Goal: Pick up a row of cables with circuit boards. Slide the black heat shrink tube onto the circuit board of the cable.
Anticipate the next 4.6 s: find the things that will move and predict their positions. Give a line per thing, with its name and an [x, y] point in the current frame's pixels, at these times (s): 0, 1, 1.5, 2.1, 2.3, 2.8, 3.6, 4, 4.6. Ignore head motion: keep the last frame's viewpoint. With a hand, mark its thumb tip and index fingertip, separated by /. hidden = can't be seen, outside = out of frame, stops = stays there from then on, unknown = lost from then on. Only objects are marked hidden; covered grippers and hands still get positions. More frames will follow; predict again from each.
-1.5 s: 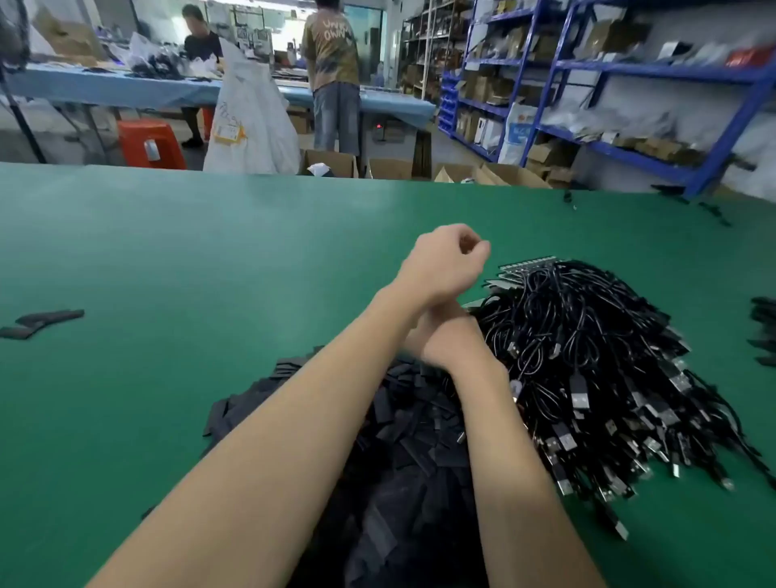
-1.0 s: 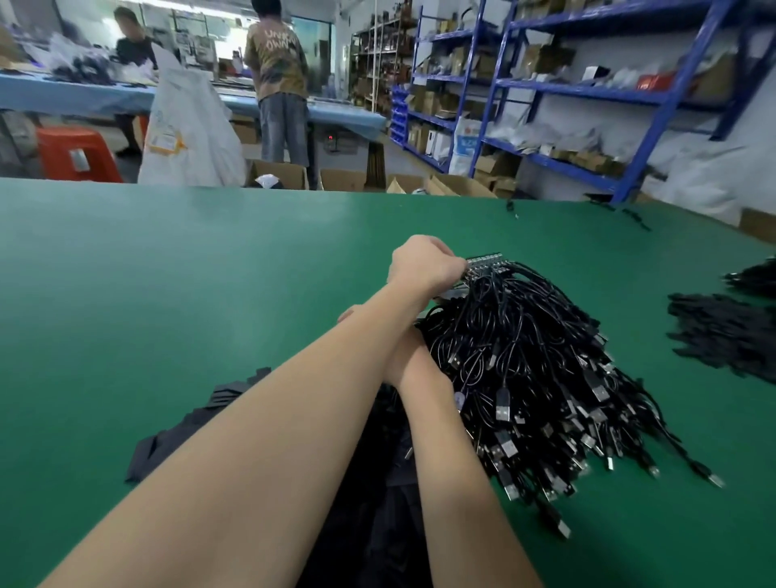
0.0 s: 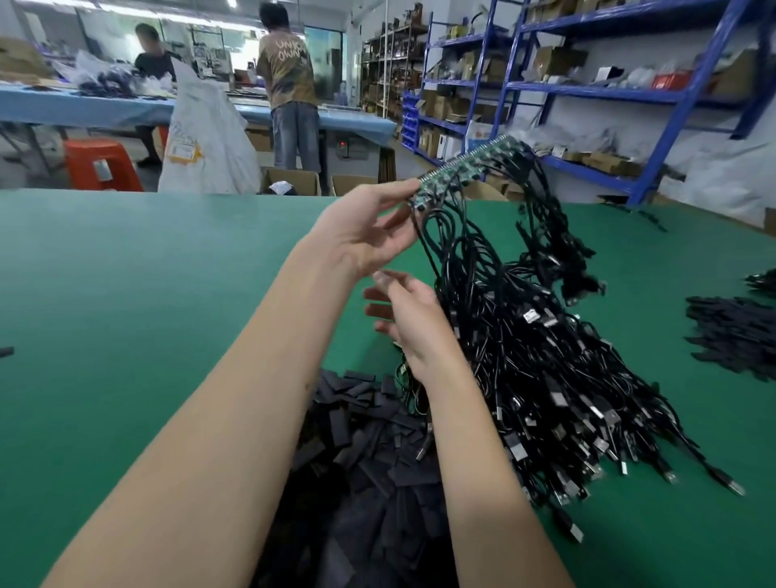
row of black cables on a circuit board strip: [470, 176] [250, 272] [266, 345] [250, 345] [208, 364] [207, 379] [135, 411] [181, 453] [129, 482]
black USB cable with circuit board: hidden [312, 290] [324, 349] [302, 356] [295, 362] [286, 380] [314, 330] [331, 360] [314, 366]
left hand: [429, 196]/[431, 199] [196, 275]/[204, 269] [223, 337]/[234, 336] [242, 286]/[246, 302] [280, 288]/[251, 343] [278, 299]/[241, 358] [138, 287]/[170, 358] [263, 375]/[261, 367] [263, 384]/[256, 405]
right hand: [375, 280]/[370, 278] [341, 326]/[358, 314] [357, 278]/[370, 270] [286, 334]/[299, 331] [285, 338]/[289, 336] [276, 359]/[279, 352] [341, 256]/[348, 252] [313, 291]/[319, 286] [305, 303]/[313, 297]

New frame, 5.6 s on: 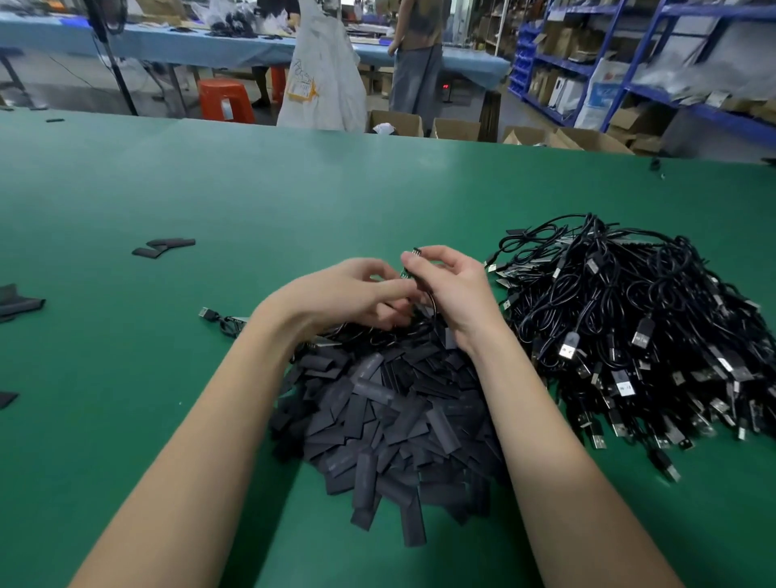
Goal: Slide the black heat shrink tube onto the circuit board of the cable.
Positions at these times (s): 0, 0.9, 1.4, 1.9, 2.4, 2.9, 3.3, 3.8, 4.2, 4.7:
black USB cable with circuit board: [427, 297] [366, 273] [380, 273] [379, 267] [392, 270] [386, 276] [381, 274] [389, 272] stops
black heat shrink tube: hidden hidden hidden [437, 318] [441, 296] [421, 320] [422, 281] [430, 267] [437, 262] [447, 251]
left hand: [419, 289]/[409, 296] [372, 269]/[378, 254] [352, 223]/[375, 251] [378, 243]/[387, 249] [404, 258]/[408, 265] [396, 269]/[409, 269] [399, 268]/[413, 264] [408, 270]/[407, 261] [407, 276]/[409, 269] [413, 275]/[412, 268]
right hand: [401, 256]/[412, 256] [416, 322]/[421, 313] [433, 301]/[432, 300] [446, 304]/[442, 302] [454, 290]/[446, 285] [405, 330]/[405, 326] [425, 285]/[430, 284] [419, 284]/[422, 262] [424, 279]/[427, 263] [441, 259]/[441, 247]

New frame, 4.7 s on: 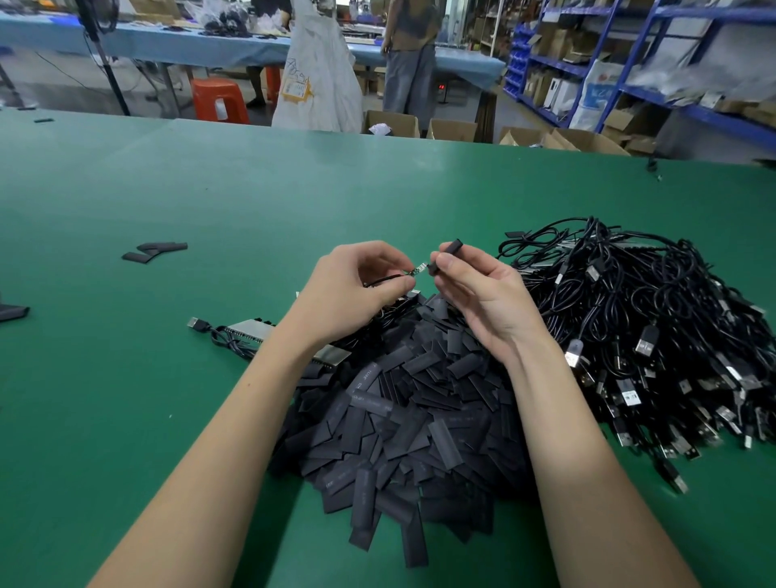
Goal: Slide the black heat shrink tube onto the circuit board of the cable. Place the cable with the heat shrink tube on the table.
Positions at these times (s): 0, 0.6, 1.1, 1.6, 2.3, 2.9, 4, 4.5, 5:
black USB cable with circuit board: [388, 278] [385, 274] [388, 273] [388, 266] [390, 261] [391, 258] [401, 261] [388, 132] [377, 236]
black heat shrink tube: [446, 256] [445, 250] [443, 253] [439, 248] [431, 246] [424, 248] [441, 240] [439, 86] [399, 231]
left hand: [411, 281]/[410, 273] [411, 277]/[413, 270] [412, 271]/[417, 265] [408, 270]/[407, 264] [409, 266]/[408, 259] [411, 263]/[407, 260] [388, 276]/[388, 290] [401, 105]/[406, 114] [368, 240]/[374, 240]
right hand: [440, 264]/[440, 252] [439, 256]/[442, 241] [440, 258]/[437, 244] [436, 247]/[434, 243] [426, 245]/[427, 243] [429, 238]/[432, 223] [454, 231]/[460, 217] [474, 250]/[462, 248] [463, 257]/[449, 258]

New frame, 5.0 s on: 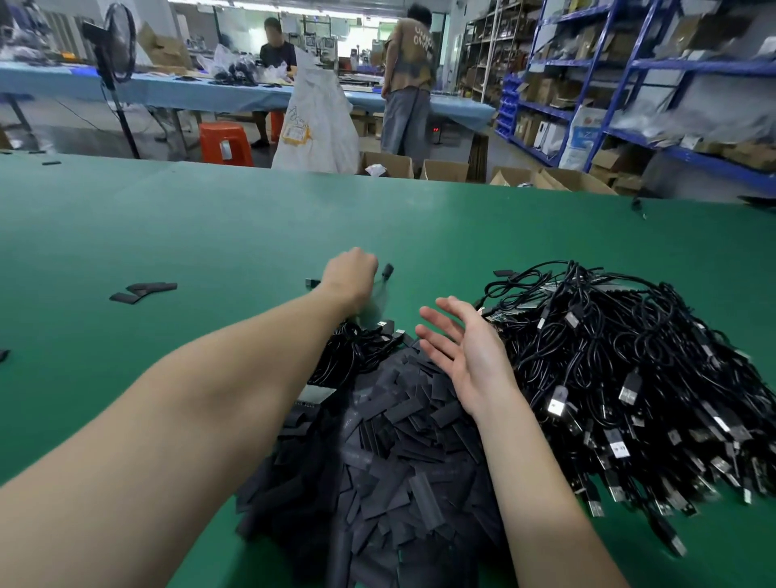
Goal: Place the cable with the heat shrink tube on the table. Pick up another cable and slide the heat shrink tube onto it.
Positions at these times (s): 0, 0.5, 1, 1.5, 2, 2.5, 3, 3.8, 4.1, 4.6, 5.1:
row of black cables on a circuit board strip: [321, 382] [321, 382] [287, 367] [318, 314] [321, 317] [311, 345] [304, 406] stops
black heat shrink tube: [387, 272] [403, 264] [396, 267] stops
black USB cable with circuit board: hidden hidden hidden [378, 326] [380, 329] [425, 305] [394, 307] [333, 283] [350, 294] [360, 306] [361, 306]
black heat shrink tube: hidden hidden hidden hidden hidden hidden hidden hidden [390, 352] [414, 368] [419, 312]
left hand: [356, 280]/[362, 280] [372, 284]/[370, 282] [342, 265]/[347, 292] [367, 266]/[353, 294] [370, 285]/[368, 302] [342, 263]/[334, 293] [394, 298]/[384, 287] [352, 276]/[346, 272] [373, 289]/[371, 275] [382, 302]/[384, 295] [382, 302]/[382, 298]
right hand: [446, 300]/[433, 301] [410, 313]/[404, 310] [335, 352]/[334, 343] [374, 311]/[374, 317] [378, 312]/[380, 306] [443, 266]/[442, 265] [432, 277]/[434, 277] [388, 373]/[377, 360] [400, 350]/[404, 350] [408, 374]/[413, 373] [412, 329]/[412, 312]

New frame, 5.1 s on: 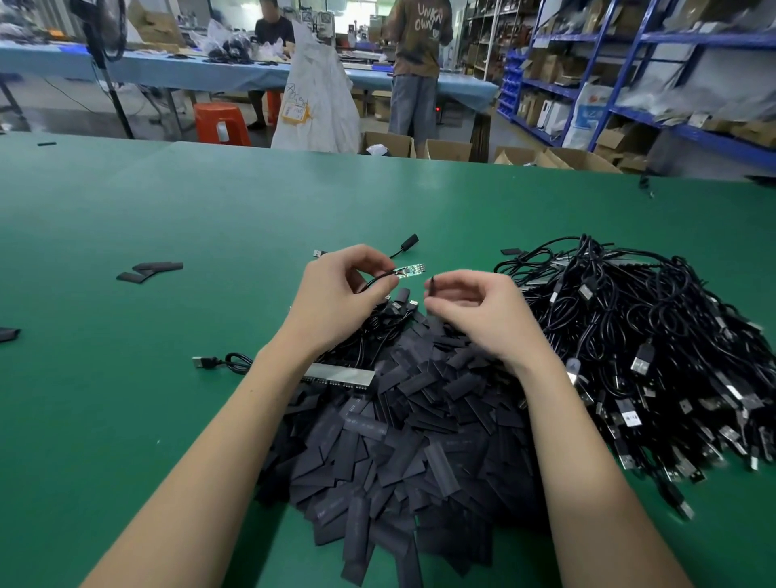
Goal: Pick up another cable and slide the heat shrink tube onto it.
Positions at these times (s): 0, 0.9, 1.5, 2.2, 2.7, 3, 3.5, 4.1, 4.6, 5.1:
black USB cable with circuit board: [373, 281] [397, 284] [391, 279] [367, 268] [368, 265] [373, 257] [374, 260] [413, 276] [425, 240] [392, 241]
black heat shrink tube: [432, 287] [454, 261] [446, 265] [429, 262] [428, 263] [425, 260] [424, 262] [461, 253] [473, 243] [416, 255]
left hand: [395, 277]/[395, 273] [409, 282]/[409, 280] [409, 283]/[412, 283] [413, 276]/[409, 276] [409, 279]/[404, 274] [408, 274]/[403, 273] [407, 277]/[402, 275] [411, 304]/[413, 296] [412, 250]/[414, 250] [389, 248]/[389, 243]
right hand: [425, 305]/[424, 288] [450, 268]/[447, 254] [445, 272]/[440, 261] [425, 268]/[423, 260] [424, 269]/[421, 263] [430, 256]/[438, 240] [427, 259]/[433, 242] [464, 254]/[467, 242] [484, 245]/[464, 254] [481, 266]/[465, 268]

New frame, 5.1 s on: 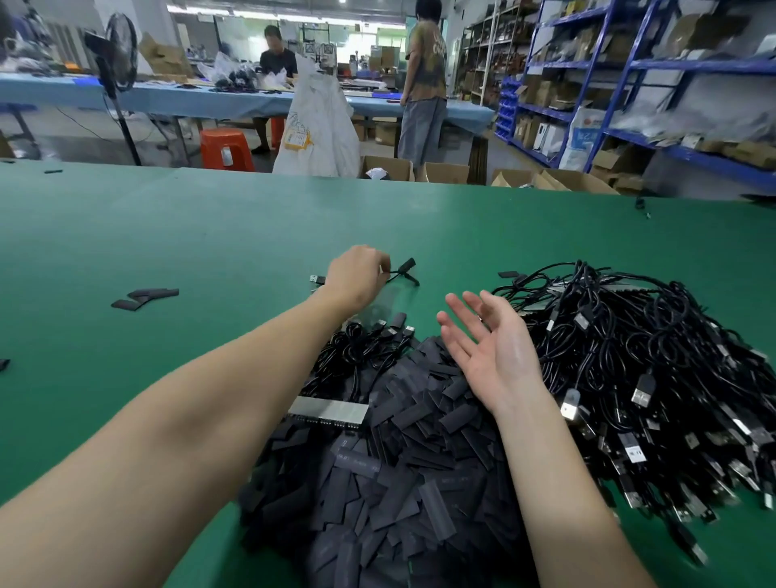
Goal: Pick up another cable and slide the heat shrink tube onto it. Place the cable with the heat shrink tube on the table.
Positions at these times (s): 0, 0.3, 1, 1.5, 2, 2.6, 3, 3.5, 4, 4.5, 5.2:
row of black cables on a circuit board strip: [330, 405] [330, 405] [330, 405] [330, 405] [308, 371] [325, 339] [325, 342] [308, 385] [313, 411] stops
black USB cable with circuit board: [382, 274] [384, 293] [342, 284] stops
black heat shrink tube: [411, 280] [414, 278] [381, 256] stops
black USB cable with circuit board: hidden hidden hidden hidden hidden [380, 342] [377, 343] [407, 323] [376, 309] [343, 287] [348, 305]
left hand: [385, 273]/[385, 268] [372, 289]/[374, 280] [383, 295]/[377, 297] [369, 332]/[372, 335] [364, 285]/[364, 305] [375, 270]/[353, 322] [376, 270]/[346, 320] [370, 325]/[335, 364] [392, 278]/[382, 278] [367, 276]/[356, 286] [373, 300]/[377, 297]
right hand: [476, 293]/[460, 295] [469, 298]/[454, 299] [434, 309]/[424, 311] [367, 390]/[361, 377] [355, 348]/[357, 350] [377, 320]/[379, 318] [372, 325]/[375, 322] [425, 271]/[429, 273] [398, 254]/[403, 249] [382, 423]/[365, 409] [391, 381]/[389, 364]

